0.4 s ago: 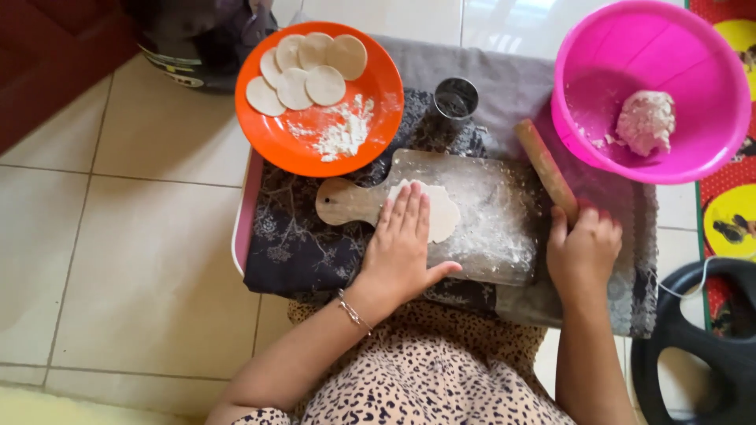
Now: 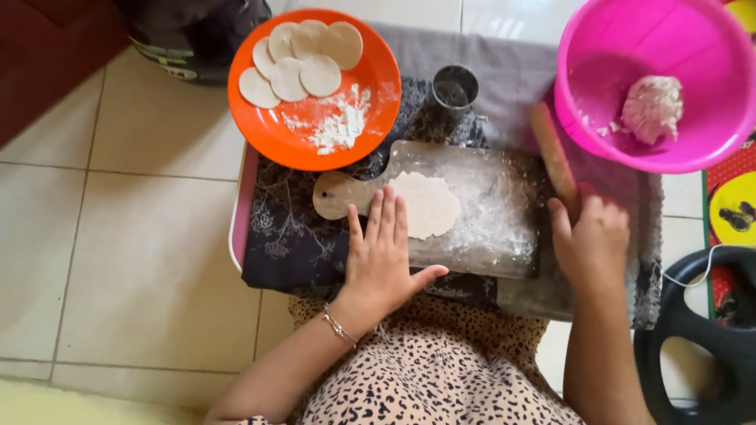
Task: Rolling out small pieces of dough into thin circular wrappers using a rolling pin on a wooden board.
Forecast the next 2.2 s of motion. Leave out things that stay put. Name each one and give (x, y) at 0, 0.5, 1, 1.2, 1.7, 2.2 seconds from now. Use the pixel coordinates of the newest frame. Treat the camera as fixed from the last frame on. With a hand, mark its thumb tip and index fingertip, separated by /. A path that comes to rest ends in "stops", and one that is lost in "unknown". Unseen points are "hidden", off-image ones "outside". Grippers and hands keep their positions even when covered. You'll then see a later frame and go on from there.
round metal dough cutter: (452, 93) (452, 93) (468, 104) (463, 153) (417, 200) (417, 201)
left hand: (445, 267)/(398, 197) (453, 266)/(408, 193) (472, 275)/(437, 192) (455, 263)/(443, 196) (400, 205)/(400, 181) (402, 201)/(404, 178)
right hand: (554, 204)/(584, 195) (446, 137)/(461, 77) (461, 127)/(484, 70) (463, 174)/(467, 124) (418, 230)/(423, 169) (419, 227)/(425, 169)

